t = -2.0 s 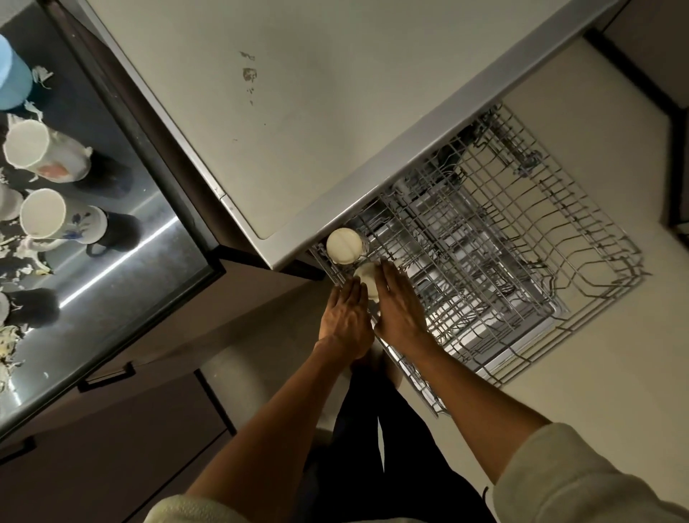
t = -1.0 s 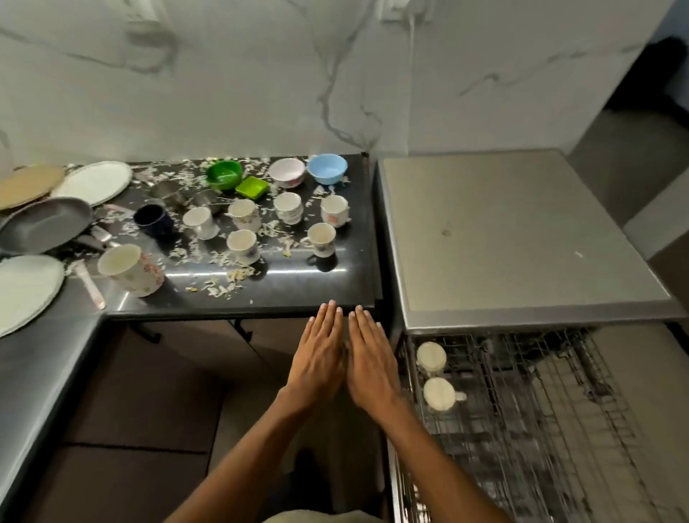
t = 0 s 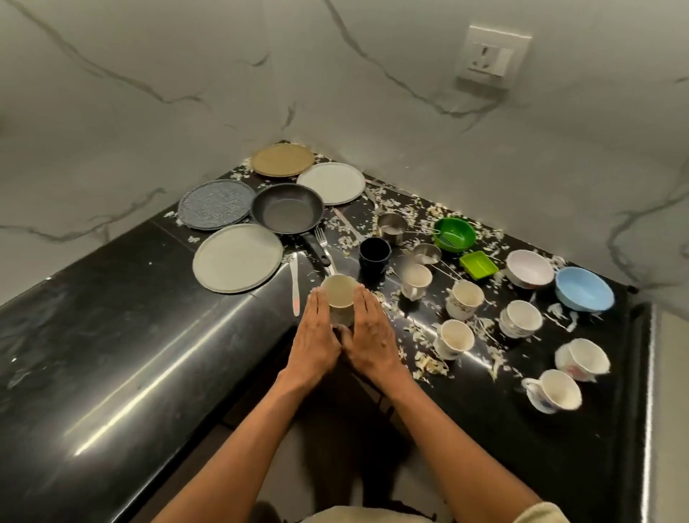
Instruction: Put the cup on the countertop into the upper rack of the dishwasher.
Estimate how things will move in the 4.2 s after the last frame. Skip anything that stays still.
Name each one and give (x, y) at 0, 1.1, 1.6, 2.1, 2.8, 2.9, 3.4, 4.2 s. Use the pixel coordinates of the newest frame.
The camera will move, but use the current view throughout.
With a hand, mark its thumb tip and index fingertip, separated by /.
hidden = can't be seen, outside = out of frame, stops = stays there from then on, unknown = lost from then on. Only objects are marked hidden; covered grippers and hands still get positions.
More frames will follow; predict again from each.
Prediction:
white mug with red flowers: (340, 298) (354, 303) (393, 358) (475, 470) outside outside outside outside
left hand: (333, 324)/(325, 285) (334, 307)/(334, 292) (387, 362)/(379, 347) (487, 522)/(482, 442) outside outside outside outside
right hand: (340, 323)/(359, 282) (353, 313)/(374, 284) (398, 384)/(417, 352) (456, 514)/(505, 471) outside outside outside outside

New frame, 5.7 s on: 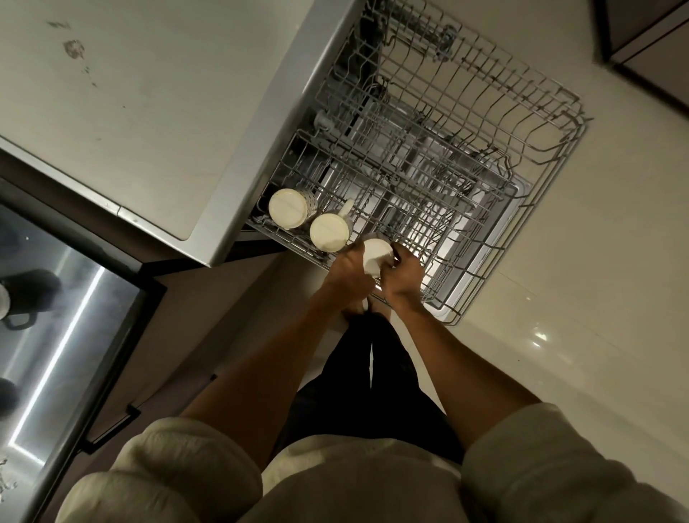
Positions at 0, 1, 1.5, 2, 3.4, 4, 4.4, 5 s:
dark blue mug: outside outside outside outside outside outside outside (180, 346)
left hand: (366, 274)/(360, 249) (365, 272)/(363, 231) (219, 318)/(185, 266) outside outside outside outside (149, 477)/(69, 463)
right hand: (385, 259)/(388, 244) (376, 266)/(388, 233) (219, 292)/(209, 228) outside outside outside outside (80, 487)/(140, 403)

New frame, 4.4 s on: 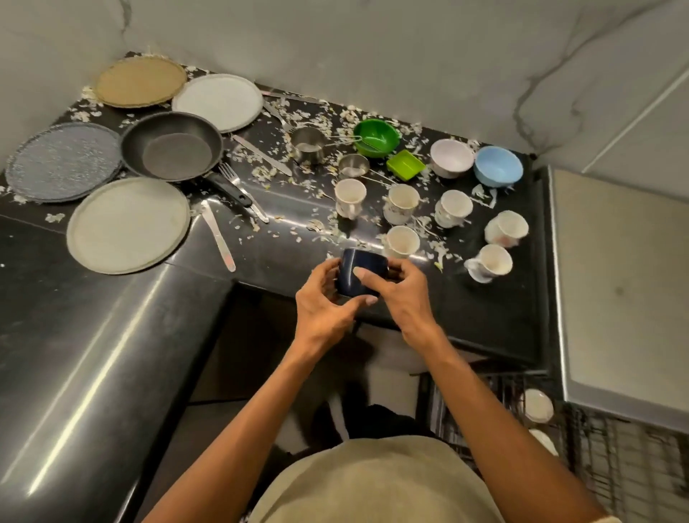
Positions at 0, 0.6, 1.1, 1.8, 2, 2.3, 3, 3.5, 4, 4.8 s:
dark blue mug: (362, 273) (504, 398) outside outside outside outside outside outside outside outside
left hand: (377, 300)/(346, 261) (528, 449)/(516, 393) outside outside outside outside outside outside outside (594, 520)/(631, 502)
right hand: (357, 273)/(377, 261) (527, 414)/(543, 418) outside outside outside outside outside outside outside (596, 522)/(646, 520)

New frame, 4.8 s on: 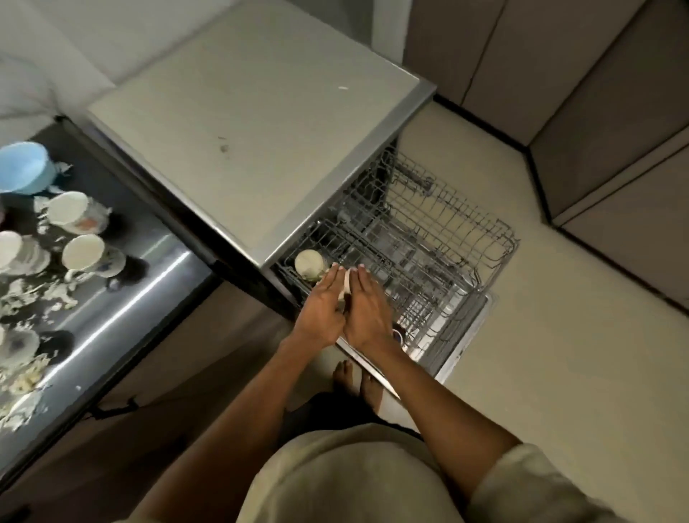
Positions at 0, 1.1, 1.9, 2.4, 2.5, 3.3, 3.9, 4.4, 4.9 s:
small white footed cup with blue print: hidden outside outside outside outside outside outside (320, 300) (394, 303)
left hand: (334, 308)/(338, 268) outside outside outside outside outside (96, 308)/(63, 280) (327, 313)/(324, 292) (386, 325)/(391, 302)
right hand: (342, 303)/(356, 264) outside outside outside outside outside (86, 268)/(88, 282) (317, 294)/(326, 285) (385, 306)/(401, 298)

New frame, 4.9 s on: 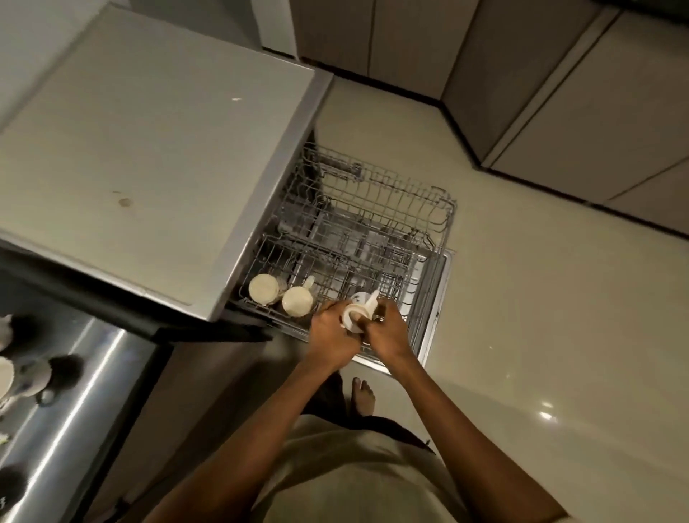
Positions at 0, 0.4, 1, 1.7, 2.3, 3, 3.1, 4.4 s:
small white footed cup with blue print: (360, 312) (370, 293) (379, 282) (377, 289) (380, 288) (375, 287) stops
left hand: (359, 332)/(358, 307) (363, 320)/(372, 288) (369, 294)/(382, 285) (367, 297)/(381, 289) (367, 299)/(380, 282) (364, 300)/(375, 284) (364, 300)/(373, 282) (351, 307)/(356, 283)
right hand: (352, 314)/(366, 300) (371, 296)/(382, 291) (377, 283)/(385, 283) (375, 289)/(379, 293) (378, 294)/(380, 292) (374, 293)/(379, 293) (374, 292)/(380, 292) (350, 314)/(367, 287)

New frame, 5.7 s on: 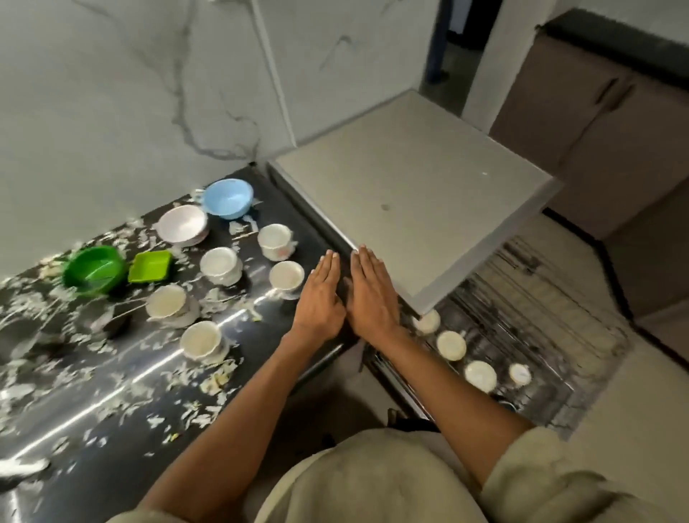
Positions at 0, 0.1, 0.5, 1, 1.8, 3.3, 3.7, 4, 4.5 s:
small white patterned teacup: (203, 343) (203, 343) (203, 343) (201, 345) (246, 328) (495, 356) (489, 352) stops
left hand: (333, 293)/(331, 254) (305, 291)/(300, 253) (224, 297)/(208, 267) (184, 356)/(168, 332) (252, 347)/(225, 317) (518, 361)/(507, 347) (510, 354)/(500, 341) (509, 352)/(494, 343) (501, 350)/(496, 343)
right hand: (348, 280)/(356, 251) (317, 276)/(323, 247) (227, 285)/(222, 255) (204, 349)/(191, 320) (240, 322)/(241, 317) (528, 366)/(521, 352) (515, 367)/(511, 349) (506, 362)/(505, 345) (503, 354)/(503, 343)

